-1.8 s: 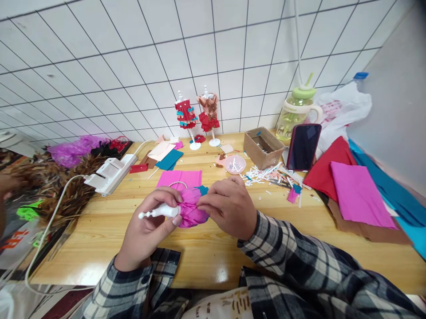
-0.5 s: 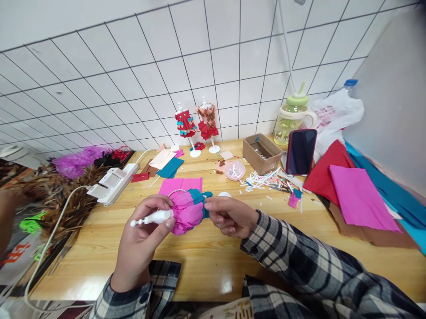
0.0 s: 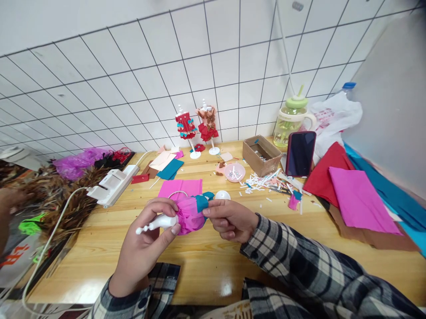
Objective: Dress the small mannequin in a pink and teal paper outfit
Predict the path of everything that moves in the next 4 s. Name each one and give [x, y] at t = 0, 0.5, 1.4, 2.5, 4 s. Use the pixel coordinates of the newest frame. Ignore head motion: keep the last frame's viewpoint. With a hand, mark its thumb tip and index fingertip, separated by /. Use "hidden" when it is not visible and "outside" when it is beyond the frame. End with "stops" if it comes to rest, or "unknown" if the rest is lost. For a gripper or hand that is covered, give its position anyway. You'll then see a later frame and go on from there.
small white mannequin in pink and teal paper dress: [188, 214] [185, 214] [191, 216] [189, 209] [172, 210]
left hand: [179, 223]/[174, 217] [175, 227]/[170, 223] [162, 246]/[163, 216] [155, 229]/[155, 236] [147, 224]/[135, 202]
right hand: [201, 214]/[215, 211] [207, 201]/[207, 206] [225, 198]/[219, 201] [227, 196]/[221, 198] [212, 203]/[214, 203]

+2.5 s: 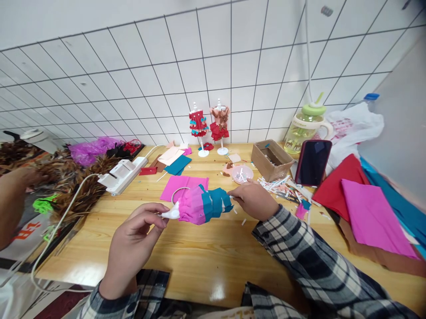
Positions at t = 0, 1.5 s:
small white mannequin in pink and teal paper dress: [196, 206] [180, 204]
left hand: [163, 221]/[163, 228] [159, 215]/[148, 192]
right hand: [234, 197]/[227, 198] [219, 202]/[220, 202]

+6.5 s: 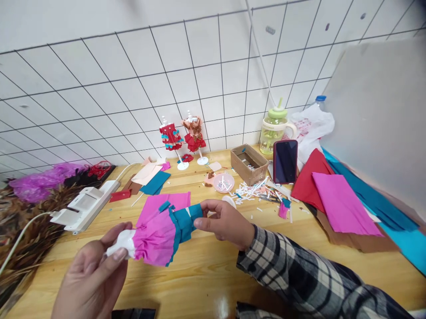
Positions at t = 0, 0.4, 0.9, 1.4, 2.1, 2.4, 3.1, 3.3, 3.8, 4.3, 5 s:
small white mannequin in pink and teal paper dress: [160, 237] [160, 231] [163, 230] [170, 227] [173, 227] [179, 233] [174, 233] [156, 236] [162, 224] [148, 251] [152, 232]
right hand: [192, 224]/[195, 219] [193, 225]/[194, 205] [200, 217]/[197, 213] [188, 232]/[192, 225] [191, 229]/[190, 217] [188, 239]/[189, 213] [199, 216]/[200, 193] [208, 208]/[205, 197] [206, 220]/[204, 227] [197, 257]/[201, 267] [200, 221]/[200, 218]

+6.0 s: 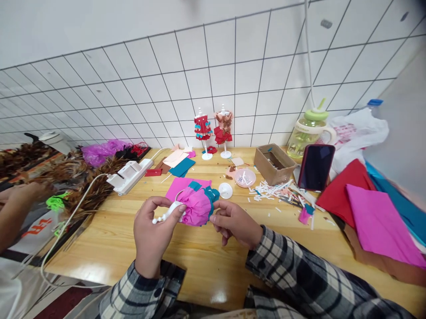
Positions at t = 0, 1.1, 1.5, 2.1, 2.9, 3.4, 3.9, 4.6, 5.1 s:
small white mannequin in pink and teal paper dress: [196, 206] [173, 219] [195, 226] [173, 206] [179, 200] [187, 201] [184, 203] [187, 204] [175, 199]
left hand: [181, 204]/[170, 206] [151, 205]/[142, 205] [186, 239]/[171, 230] [113, 194]/[145, 192] [156, 212]/[144, 198] [173, 220]/[152, 207] [167, 219]/[148, 205] [169, 224]/[149, 212] unknown
right hand: [208, 220]/[208, 213] [221, 208]/[216, 205] [220, 218]/[213, 201] [223, 227]/[224, 234] [233, 193]/[230, 186] [222, 205]/[216, 201] [223, 202]/[212, 205] [224, 211]/[220, 211] [230, 200]/[221, 194]

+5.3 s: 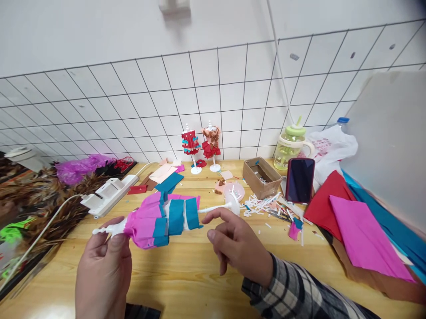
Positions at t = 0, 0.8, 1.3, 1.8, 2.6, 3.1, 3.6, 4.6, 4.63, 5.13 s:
small white mannequin in pink and teal paper dress: [150, 221] [156, 227] [149, 228] [154, 229] [169, 207] [180, 203] [206, 186] [214, 190] [215, 189] [215, 183]
left hand: [131, 224]/[127, 217] [129, 231]/[136, 218] [125, 250]/[110, 236] unknown
right hand: [208, 230]/[204, 223] [192, 256]/[192, 246] [209, 238]/[199, 218] [205, 238]/[202, 230] [200, 245]/[195, 264] [194, 234]/[188, 246] [209, 219]/[203, 226] [226, 213]/[225, 208] [225, 213]/[224, 208] [226, 217]/[222, 216]

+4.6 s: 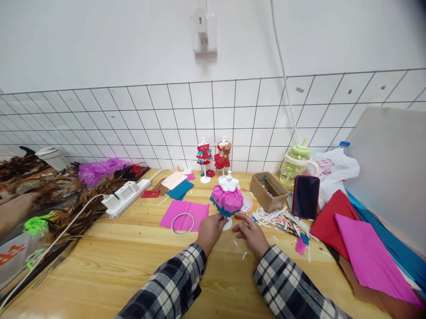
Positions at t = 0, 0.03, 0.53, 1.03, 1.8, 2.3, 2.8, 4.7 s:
brown paper piece: [161, 188] [161, 188] [161, 188] [161, 188] [161, 188] [162, 189] hidden [163, 207]
left hand: [226, 219]/[227, 220] [227, 219]/[227, 219] [229, 218]/[227, 213] [176, 216]/[175, 218] [178, 187]/[175, 185] [163, 192]/[158, 193] unknown
right hand: [237, 222]/[235, 217] [236, 222]/[234, 218] [236, 227]/[232, 225] [204, 248]/[195, 234] [203, 248]/[198, 234] [202, 249]/[197, 236] [203, 250]/[197, 240] [205, 248]/[198, 241]

